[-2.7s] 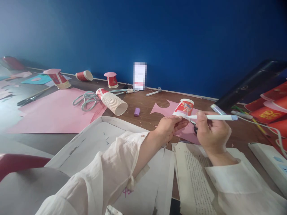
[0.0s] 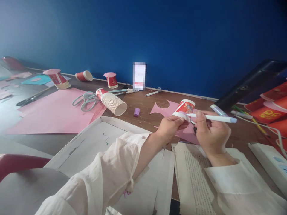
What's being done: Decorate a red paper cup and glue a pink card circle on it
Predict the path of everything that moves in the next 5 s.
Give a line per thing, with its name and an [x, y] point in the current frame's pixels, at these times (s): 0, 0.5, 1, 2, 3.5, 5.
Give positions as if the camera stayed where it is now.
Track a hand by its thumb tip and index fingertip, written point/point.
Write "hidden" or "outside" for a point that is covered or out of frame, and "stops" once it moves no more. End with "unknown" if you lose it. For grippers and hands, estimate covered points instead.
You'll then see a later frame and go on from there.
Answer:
white marker with pale blue end: [212, 118] [211, 118] [211, 118] [212, 118] [209, 117] [218, 117]
right hand: [198, 113]/[195, 114] [198, 113]/[195, 113] [197, 113]/[194, 113] [197, 114]/[194, 113] [197, 113]/[195, 114] [203, 112]/[200, 112]

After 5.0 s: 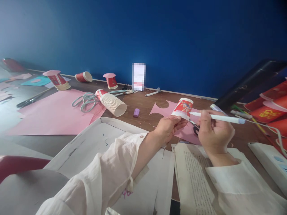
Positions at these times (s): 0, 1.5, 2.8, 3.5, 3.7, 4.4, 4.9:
white marker with pale blue end: [217, 117] [208, 117] [209, 117] stops
left hand: [180, 117]/[184, 117] [185, 122]/[189, 126] [184, 120]/[187, 121] [183, 119]/[186, 119] [181, 119]/[186, 119] [180, 118]/[185, 118] [179, 118]/[184, 117]
right hand: [202, 112]/[200, 112] [195, 112]/[193, 113] [195, 113]/[193, 113] [197, 113]/[194, 113] stops

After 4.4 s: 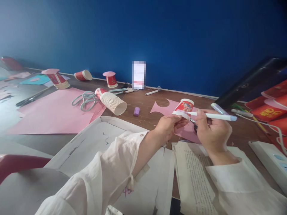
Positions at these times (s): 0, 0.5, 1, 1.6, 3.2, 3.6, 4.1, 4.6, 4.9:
red printed paper cup: [183, 109] [183, 108] [183, 107] [185, 102] [188, 116] [185, 117] [181, 113] stops
white marker with pale blue end: [212, 116] [212, 116] [213, 117] [219, 115] hidden hidden [223, 116] [215, 119] [215, 119]
left hand: [181, 117]/[186, 116] [180, 116]/[185, 116] [179, 115]/[184, 115] [184, 112]/[188, 113] [178, 108]/[194, 111] [179, 111]/[187, 111] [182, 112]/[183, 110] [188, 113]/[183, 117] [190, 113]/[184, 117]
right hand: [199, 111]/[197, 112] [200, 111]/[197, 113] [200, 112]/[198, 111] [211, 109]/[212, 102] [202, 107]/[188, 106] [195, 107]/[186, 106] [210, 114]/[214, 101] [199, 113]/[200, 108] [200, 113]/[199, 108]

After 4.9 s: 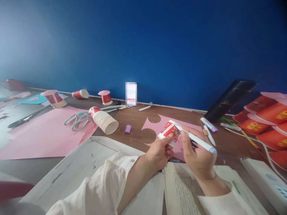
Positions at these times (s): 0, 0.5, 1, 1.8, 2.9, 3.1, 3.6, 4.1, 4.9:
white marker with pale blue end: [196, 139] [196, 137] [194, 136] [204, 139] [197, 137] [197, 136] [197, 136] [196, 137] [194, 138]
right hand: [183, 133]/[182, 128] [184, 132]/[182, 129] [183, 132]/[181, 129] [190, 133]/[189, 127] [185, 132]/[184, 129] [185, 132]/[183, 129] [185, 132]/[183, 129] [183, 132]/[181, 130] [182, 134]/[179, 131]

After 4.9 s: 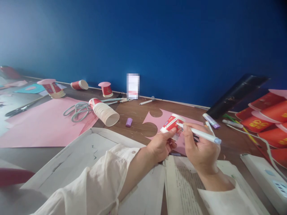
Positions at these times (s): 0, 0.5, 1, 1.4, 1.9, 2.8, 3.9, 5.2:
white marker with pale blue end: [199, 133] [199, 133] [205, 131] [205, 131] [205, 131] [206, 131] [206, 132] [203, 133]
right hand: [185, 128]/[183, 125] [187, 128]/[184, 125] [193, 126]/[189, 124] [192, 126]/[190, 123] [192, 126]/[189, 123] [192, 126]/[189, 125] [192, 126]/[189, 125] [189, 128]/[187, 126]

